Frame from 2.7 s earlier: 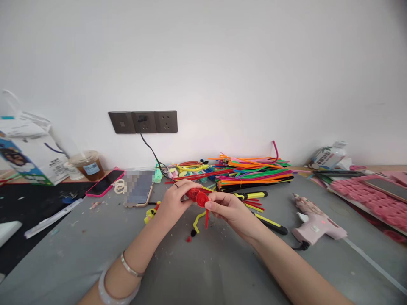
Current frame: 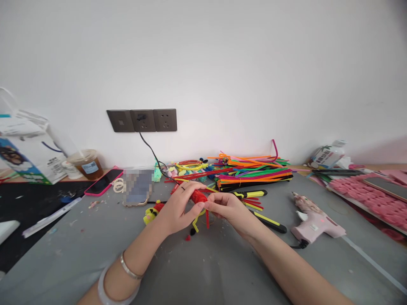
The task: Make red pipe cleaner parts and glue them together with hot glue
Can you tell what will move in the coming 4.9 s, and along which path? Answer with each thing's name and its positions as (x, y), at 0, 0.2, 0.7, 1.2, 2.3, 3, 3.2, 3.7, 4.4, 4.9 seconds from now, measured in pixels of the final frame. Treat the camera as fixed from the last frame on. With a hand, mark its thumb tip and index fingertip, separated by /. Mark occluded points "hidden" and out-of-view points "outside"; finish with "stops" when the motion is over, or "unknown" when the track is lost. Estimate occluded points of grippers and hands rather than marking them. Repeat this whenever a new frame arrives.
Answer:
red coiled pipe cleaner piece: (198, 197) (199, 196) (198, 196) (197, 195) (197, 193) (196, 190) (196, 189) (200, 190) (199, 191) (194, 189)
left hand: (204, 202)/(209, 189) (200, 199)/(208, 189) (200, 198)/(207, 188) (200, 198)/(205, 184) (206, 204)/(198, 179) (201, 189)/(195, 177) (198, 186)/(194, 177) (198, 182)/(196, 182) (199, 183)/(196, 184) (202, 192)/(192, 177)

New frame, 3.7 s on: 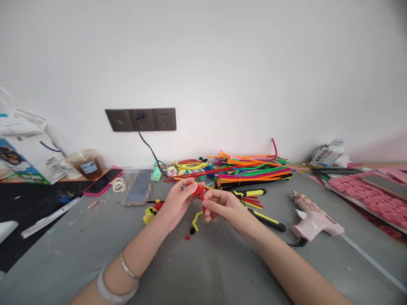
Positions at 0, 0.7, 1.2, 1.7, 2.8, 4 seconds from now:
red coiled pipe cleaner piece: (199, 190) (199, 190) (194, 189) (194, 189) (193, 186) (181, 175)
left hand: (197, 182)/(195, 182) (198, 182)/(195, 183) (202, 191)/(191, 177) (202, 195)/(194, 177) (198, 186)/(191, 177) (173, 167)/(183, 168)
right hand: (200, 200)/(206, 206) (198, 203)/(204, 208) (197, 207)/(202, 212) (196, 207)/(201, 212) (200, 201)/(204, 206) (224, 175)/(224, 186)

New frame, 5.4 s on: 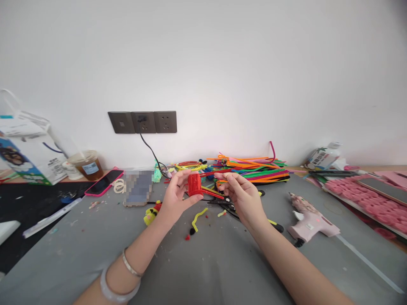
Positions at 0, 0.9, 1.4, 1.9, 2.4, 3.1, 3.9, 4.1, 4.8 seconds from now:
red coiled pipe cleaner piece: (195, 185) (205, 194) (193, 200) stops
left hand: (202, 194)/(191, 173) (209, 207)/(205, 177) (198, 199)/(199, 193) (197, 201)/(199, 197) (196, 202)/(197, 198) (196, 202)/(198, 197) (196, 203)/(198, 191) stops
right hand: (227, 174)/(223, 177) (206, 195)/(207, 178) (210, 187)/(210, 176) (209, 188)/(208, 183) (209, 187)/(215, 197) (205, 191)/(209, 203) (213, 185)/(208, 181) (213, 184)/(213, 187) (211, 188)/(213, 196)

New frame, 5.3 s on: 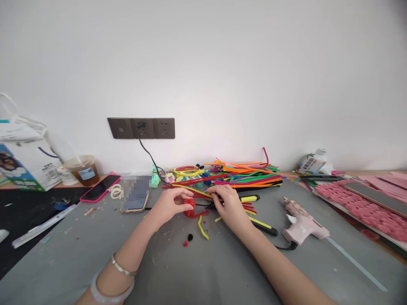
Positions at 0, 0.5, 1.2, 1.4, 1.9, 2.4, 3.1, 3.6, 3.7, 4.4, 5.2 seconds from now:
red coiled pipe cleaner piece: (189, 208) (189, 208) (190, 208) (190, 208) (190, 208) (190, 208) (190, 208) (189, 199) (187, 196) (201, 197) (197, 190)
left hand: (194, 207)/(194, 197) (194, 207)/(193, 199) (195, 208)/(195, 198) (195, 207)/(195, 197) (196, 209)/(195, 199) (195, 208)/(195, 199) (196, 207)/(195, 199) (189, 188)/(188, 185) (185, 182)/(186, 182) (197, 193)/(195, 191) (194, 192)/(189, 189)
right hand: (214, 193)/(207, 194) (211, 196)/(203, 197) (199, 208)/(191, 204) (199, 207)/(191, 205) (204, 204)/(192, 205) (204, 204)/(191, 205) (203, 205)/(191, 204) (209, 193)/(204, 182) (213, 187)/(207, 182) (212, 189)/(212, 193) (206, 194)/(205, 198)

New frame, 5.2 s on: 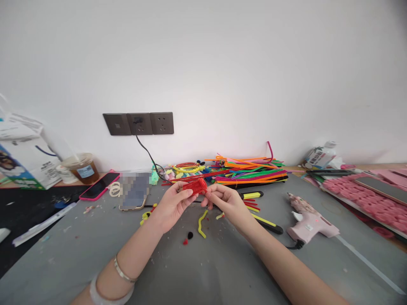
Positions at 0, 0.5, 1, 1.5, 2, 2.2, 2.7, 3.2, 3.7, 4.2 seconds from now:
red coiled pipe cleaner piece: (196, 187) (190, 184) (198, 189) (201, 195) (199, 194) (197, 194) (198, 191) (197, 189) (195, 191) (195, 192)
left hand: (194, 190)/(188, 186) (191, 187)/(185, 185) (194, 187)/(195, 186) (197, 198)/(194, 188) (197, 197)/(194, 188) (194, 197)/(192, 189) (196, 195)/(190, 187) (198, 192)/(188, 190) (196, 188)/(196, 180) (196, 188)/(198, 179)
right hand: (205, 192)/(205, 195) (207, 191)/(211, 201) (215, 185)/(212, 178) (215, 186)/(214, 190) (220, 185)/(215, 185) (219, 185)/(214, 185) (210, 189)/(209, 194) (207, 191)/(204, 187) (206, 191)/(212, 194) (204, 195)/(205, 196)

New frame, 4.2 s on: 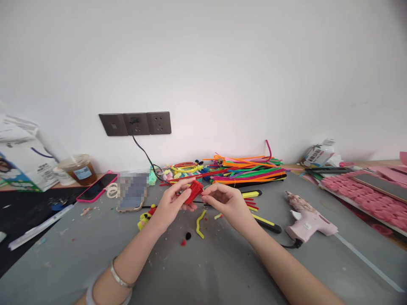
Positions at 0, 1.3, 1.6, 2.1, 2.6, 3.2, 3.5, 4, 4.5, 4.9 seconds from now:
red coiled pipe cleaner piece: (193, 192) (199, 202) (200, 199) stops
left hand: (193, 188)/(195, 179) (201, 196)/(206, 193) (199, 196)/(204, 190) (198, 195)/(201, 188) (197, 196)/(201, 188) (197, 197)/(202, 190) (196, 197)/(201, 191) (196, 197)/(202, 191) (197, 198)/(202, 191) (197, 200)/(203, 188)
right hand: (202, 196)/(203, 197) (207, 195)/(216, 192) (209, 194)/(220, 203) (209, 192)/(213, 197) (206, 193)/(214, 198) (205, 195)/(214, 200) (206, 196)/(214, 198) (206, 196)/(215, 199) (205, 196)/(215, 200) (206, 197)/(204, 184)

